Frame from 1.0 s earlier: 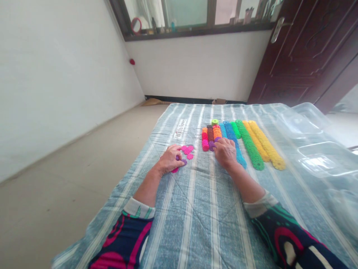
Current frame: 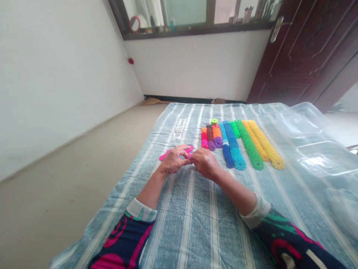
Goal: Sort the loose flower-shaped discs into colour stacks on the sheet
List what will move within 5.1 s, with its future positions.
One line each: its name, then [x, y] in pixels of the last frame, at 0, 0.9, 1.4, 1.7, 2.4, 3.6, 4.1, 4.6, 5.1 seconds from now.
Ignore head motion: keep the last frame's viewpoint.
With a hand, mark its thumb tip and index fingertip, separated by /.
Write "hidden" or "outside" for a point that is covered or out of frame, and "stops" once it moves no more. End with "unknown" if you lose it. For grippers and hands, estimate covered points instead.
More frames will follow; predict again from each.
purple flower-shaped disc: [190, 156] [216, 140] [215, 140] [216, 139] [218, 141] hidden hidden hidden hidden
purple flower-shaped disc: hidden [176, 163] [177, 163] [177, 163] [179, 161] [216, 140] hidden hidden hidden
left hand: [193, 162]/[190, 162] [175, 156]/[175, 155] [177, 163]/[177, 160] [178, 164]/[177, 162] [179, 159]/[176, 161] [176, 154]/[177, 155] [175, 158]/[176, 158] [176, 160]/[177, 157] [181, 158]/[181, 158]
right hand: [190, 159]/[191, 163] [213, 148]/[212, 151] [212, 147]/[212, 149] [212, 145]/[212, 149] [199, 152]/[200, 155] [214, 147]/[214, 153] [211, 146]/[212, 150] [208, 147]/[208, 152] [202, 151]/[202, 155]

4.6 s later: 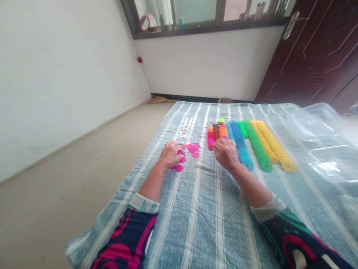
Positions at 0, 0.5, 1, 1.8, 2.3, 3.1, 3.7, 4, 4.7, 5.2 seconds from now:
purple flower-shaped disc: [182, 153] [187, 154] [198, 154] [222, 140] hidden hidden [224, 140] hidden hidden hidden
purple flower-shaped disc: hidden hidden hidden hidden hidden [178, 162] [203, 151] [221, 142] stops
left hand: [182, 157]/[183, 155] [187, 155]/[187, 156] [199, 156]/[196, 156] [177, 159]/[177, 156] [174, 164]/[168, 162] [175, 164]/[173, 165] [186, 155]/[184, 158] [167, 149]/[166, 153] [174, 154]/[171, 157] [173, 156]/[171, 156]
right hand: [214, 146]/[214, 151] [208, 149]/[208, 153] [200, 157]/[196, 159] [220, 147]/[221, 154] [216, 147]/[217, 150] [206, 150]/[207, 156] [206, 150]/[206, 156] [223, 144]/[222, 150] [219, 148]/[221, 152] [222, 145]/[222, 149]

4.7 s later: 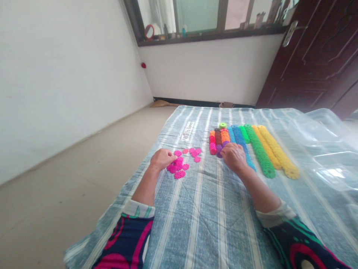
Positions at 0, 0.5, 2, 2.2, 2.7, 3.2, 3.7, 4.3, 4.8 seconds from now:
dark purple flower-shaped disc: hidden hidden [203, 159] [207, 155] [213, 152] hidden hidden [213, 153] [213, 153]
bunch of pink flower-shaped discs: [181, 163] [181, 163] [181, 163] [181, 163] [181, 163] [181, 163] [190, 159] [183, 160] [182, 163]
left hand: [176, 158]/[173, 161] [175, 160]/[173, 160] [204, 161]/[204, 161] [200, 157]/[201, 158] [186, 150]/[188, 152] [178, 150]/[180, 149] [190, 157]/[189, 154] [202, 160]/[201, 151] [200, 158]/[202, 156]
right hand: [221, 152]/[223, 157] [224, 150]/[224, 154] [205, 158]/[203, 163] [211, 152]/[210, 158] [215, 149]/[215, 154] [213, 151]/[212, 155] [204, 161]/[204, 166] [209, 182]/[211, 190] [209, 182]/[211, 189]

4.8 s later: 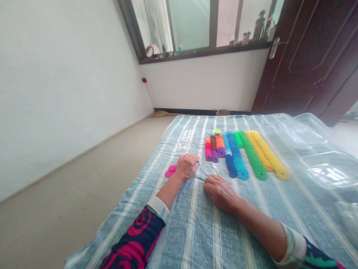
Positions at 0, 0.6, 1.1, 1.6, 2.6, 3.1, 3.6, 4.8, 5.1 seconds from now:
bunch of pink flower-shaped discs: [176, 168] [180, 169] [184, 166] [183, 168] [184, 167] [186, 166] [185, 165] [183, 170] [184, 169]
left hand: [197, 164]/[199, 162] [181, 172]/[177, 163] [189, 171]/[185, 160] [190, 161]/[191, 159] [188, 175]/[184, 163] [184, 173]/[185, 161] [180, 173]/[181, 161] [179, 183]/[179, 170] [185, 179]/[182, 167]

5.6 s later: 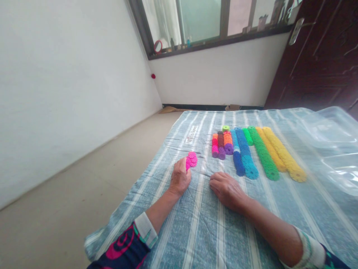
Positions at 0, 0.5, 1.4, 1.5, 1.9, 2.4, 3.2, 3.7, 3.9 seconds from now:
bunch of pink flower-shaped discs: [191, 161] [195, 158] [195, 153] [195, 153] [195, 150] [195, 150] [195, 152] [188, 163] [189, 163]
left hand: [186, 169]/[190, 161] [196, 164]/[192, 155] [195, 158]/[192, 155] [196, 158]/[191, 155] [194, 155]/[192, 154] [197, 155]/[195, 156] [195, 155]/[195, 156] [194, 160]/[191, 154] [192, 163]/[190, 156]

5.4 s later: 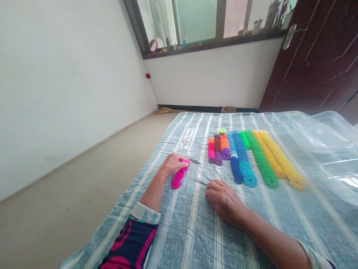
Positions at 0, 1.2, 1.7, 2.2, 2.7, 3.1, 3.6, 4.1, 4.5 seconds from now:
pink flower-shaped disc: [186, 162] [197, 161] [203, 168] [210, 159] [211, 157] stops
left hand: [187, 165]/[186, 166] [198, 161]/[198, 162] [203, 162]/[202, 163] [209, 160]/[207, 159] [209, 161]/[209, 159] [210, 161]/[210, 159] [209, 161]/[208, 163] [215, 164]/[213, 166] [215, 161]/[214, 163]

